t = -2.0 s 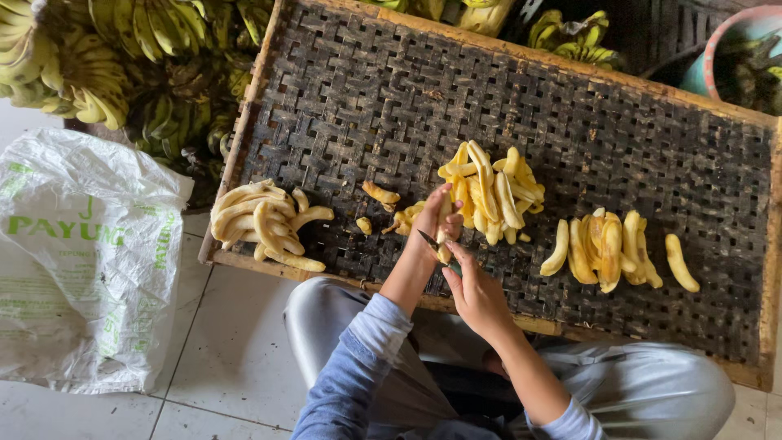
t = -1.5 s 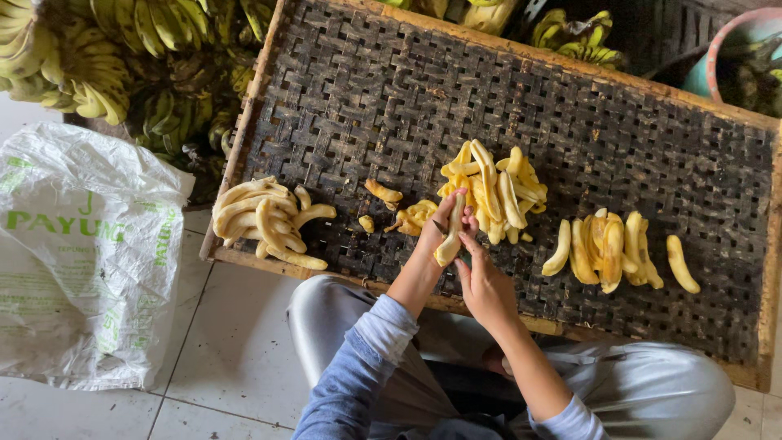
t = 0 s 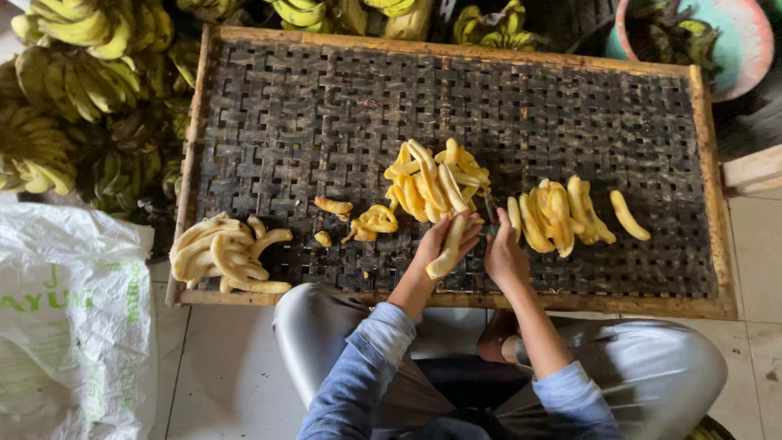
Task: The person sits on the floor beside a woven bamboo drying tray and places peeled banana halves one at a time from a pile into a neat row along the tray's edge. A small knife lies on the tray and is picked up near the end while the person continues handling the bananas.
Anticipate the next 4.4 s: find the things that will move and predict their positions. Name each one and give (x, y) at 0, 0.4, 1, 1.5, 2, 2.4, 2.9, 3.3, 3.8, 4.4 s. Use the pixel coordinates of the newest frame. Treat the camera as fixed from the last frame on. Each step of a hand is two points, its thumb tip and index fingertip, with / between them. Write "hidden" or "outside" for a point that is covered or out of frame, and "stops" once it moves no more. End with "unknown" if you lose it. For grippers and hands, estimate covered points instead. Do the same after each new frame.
small knife with turquoise handle: (492, 216) (497, 258) (493, 251) stops
peeled banana half: (450, 248) (480, 256) (656, 249) (723, 275) (715, 282) stops
peeled banana half: hidden hidden (617, 274) (616, 293) (612, 290) (602, 277) (641, 233) (706, 252) (709, 271) (717, 267)
left hand: (448, 206)/(476, 201) (466, 205)/(499, 208) (614, 237)/(646, 246) (609, 269)/(625, 275) (599, 267)/(615, 270) (588, 251)/(605, 254) (612, 217)/(599, 206) (563, 267)/(557, 253) (536, 259)/(534, 246) (509, 244)/(507, 218)
right hand: (489, 239)/(501, 214) (492, 271)/(494, 232) (669, 248)/(651, 248) (699, 266)/(688, 271) (697, 279)/(692, 273) (690, 259)/(690, 256) (625, 220)/(607, 219) (686, 246)/(679, 252) (687, 267)/(685, 265) (633, 211)/(643, 195)

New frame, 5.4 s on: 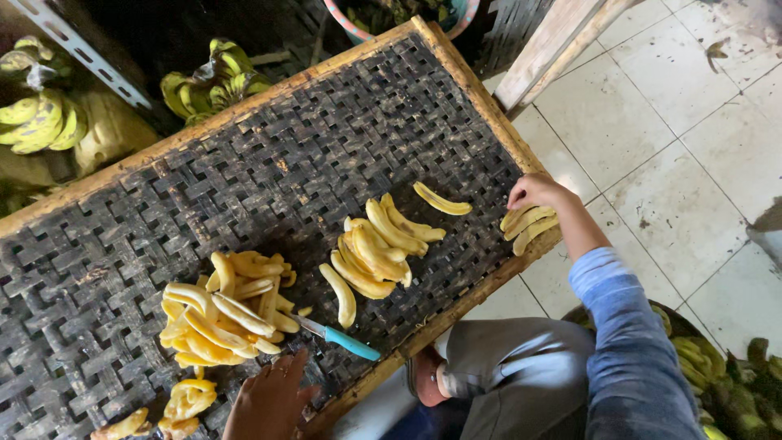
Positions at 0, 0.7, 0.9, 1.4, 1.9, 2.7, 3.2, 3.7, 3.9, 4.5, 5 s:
peeled banana half: (441, 202) (434, 201) (477, 200) (505, 197) (503, 202) (509, 199) stops
peeled banana half: hidden hidden hidden hidden (412, 225) (410, 223) (402, 219) (484, 190) (494, 185) (495, 172) (495, 172)
left hand: (312, 392)/(301, 348) (313, 396)/(300, 355) (313, 413)/(306, 371) (315, 403)/(303, 360) (313, 405)/(301, 359) (377, 393)/(361, 338) (477, 281)/(446, 245) (436, 180)/(437, 172) (399, 182)/(402, 174) (367, 189)/(371, 189) (306, 191)/(311, 187)
right hand: (509, 211)/(506, 207) (426, 206)/(430, 187) (482, 192)/(476, 183) (514, 183)/(503, 180) (495, 191)/(500, 187) (402, 237)/(395, 208) (402, 237)/(392, 206) (467, 188)/(469, 193) (475, 184)/(474, 183) (468, 170)/(466, 169) (374, 204)/(387, 183)

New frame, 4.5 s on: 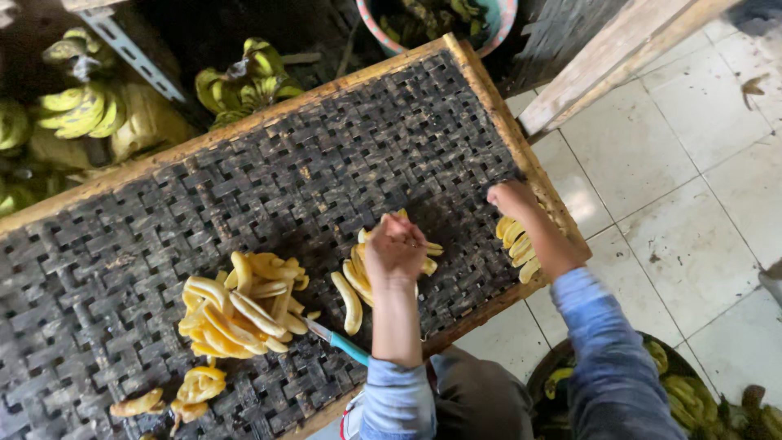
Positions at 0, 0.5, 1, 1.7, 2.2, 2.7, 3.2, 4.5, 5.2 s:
peeled banana half: hidden (394, 226) (403, 212) (501, 190) (478, 177) stops
peeled banana half: hidden hidden hidden hidden (400, 241) (390, 224) (450, 197) (479, 170) (479, 170)
peeled banana half: hidden hidden hidden hidden hidden hidden (407, 222) (398, 219) (458, 167)
left hand: (384, 214)/(388, 215) (327, 213)/(332, 210) (320, 212)/(327, 205) (344, 207)/(348, 201) (341, 209)/(347, 206) (338, 210)/(343, 209) (346, 208)/(351, 207) (340, 213)/(346, 215) (349, 210)/(354, 208)
right hand: (483, 198)/(481, 197) (389, 222)/(403, 202) (398, 234)/(396, 208) (505, 190)/(500, 183) (417, 215)/(419, 211) (398, 252)/(395, 226) (456, 196)/(448, 195) (404, 232)/(412, 219) (479, 168)/(477, 163)

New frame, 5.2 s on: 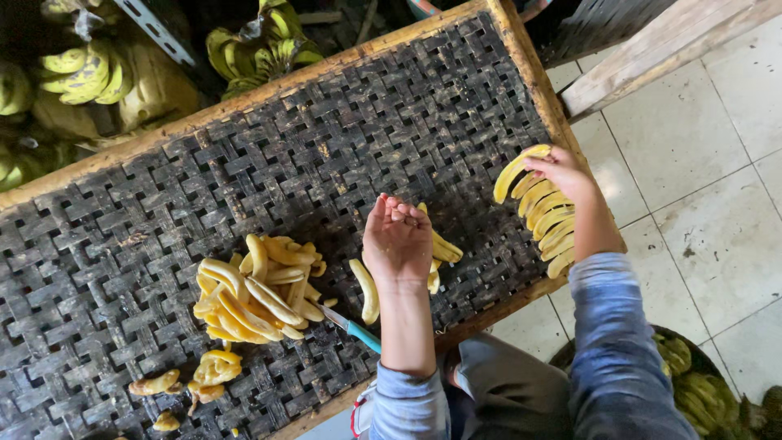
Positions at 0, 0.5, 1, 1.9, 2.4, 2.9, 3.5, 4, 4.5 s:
peeled banana half: (516, 167) (529, 169) (529, 169) (542, 160) stops
peeled banana half: hidden hidden hidden (444, 244) (428, 214) (465, 207) (525, 148) (536, 145) (528, 151)
right hand: (518, 155)/(516, 149) (498, 175)/(502, 158) (495, 204)/(489, 184) (499, 196)/(500, 172) (421, 233)/(428, 218) (461, 195)/(460, 187) (544, 127)/(543, 119) (491, 176)/(493, 157) (425, 222)/(421, 212)

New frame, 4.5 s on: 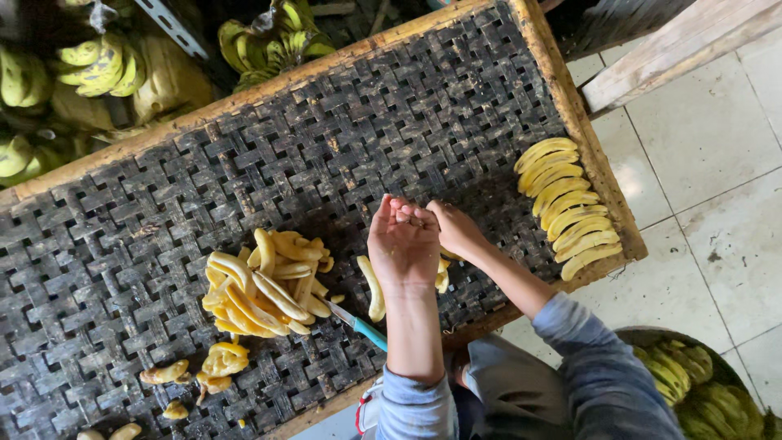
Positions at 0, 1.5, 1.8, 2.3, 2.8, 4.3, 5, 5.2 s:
peeled banana half: (447, 253) (501, 153) (541, 136) (530, 137) stops
peeled banana half: hidden hidden hidden hidden (429, 265) (513, 116) (501, 137) (519, 126)
left hand: (382, 202)/(387, 206) (395, 196)/(402, 203) (400, 195)/(406, 202) (373, 201)/(378, 206) (363, 206)/(369, 209) (396, 196)/(401, 200) (394, 196)/(401, 203) (383, 199)/(387, 204)
right hand: (435, 220)/(431, 210) (515, 134)/(515, 129) (555, 113)/(557, 110) (488, 159)/(484, 153) (417, 235)/(416, 217) (520, 105)/(522, 102) (494, 134)/(495, 129) (490, 131)/(490, 125)

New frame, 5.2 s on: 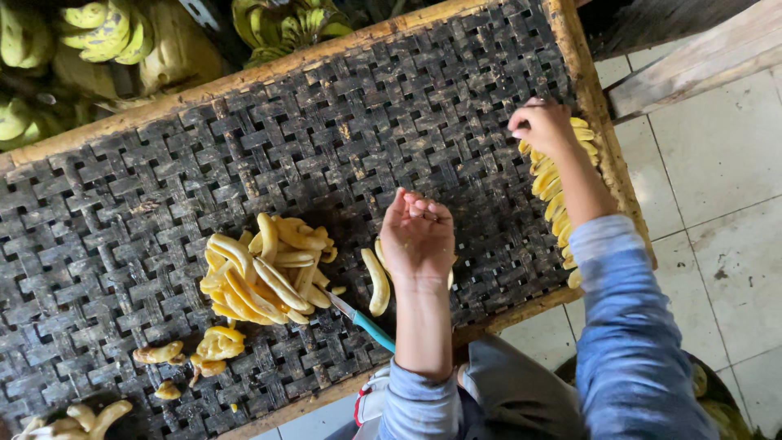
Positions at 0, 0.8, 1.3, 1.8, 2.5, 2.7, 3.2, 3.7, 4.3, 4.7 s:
peeled banana half: hidden (426, 220) (457, 239) (515, 126) (555, 109) stops
peeled banana half: hidden hidden hidden hidden hidden (422, 227) (420, 220) (415, 220) (489, 136) (539, 96)
left hand: (396, 195)/(401, 201) (351, 203)/(354, 208) (365, 201)/(370, 208) (401, 198)/(405, 201) (380, 192)/(386, 197) (353, 197)/(360, 203) (353, 200)/(358, 203) (381, 187)/(379, 185) (433, 258)/(427, 222) (435, 273)/(452, 247)
right hand: (510, 130)/(510, 124) (426, 231)/(427, 211) (473, 223)/(477, 220) (534, 119)/(534, 103) (537, 111)/(535, 107) (427, 231)/(432, 218) (397, 252)/(393, 237) (385, 253)/(392, 247) (503, 128)/(502, 118) (568, 85)/(564, 78)

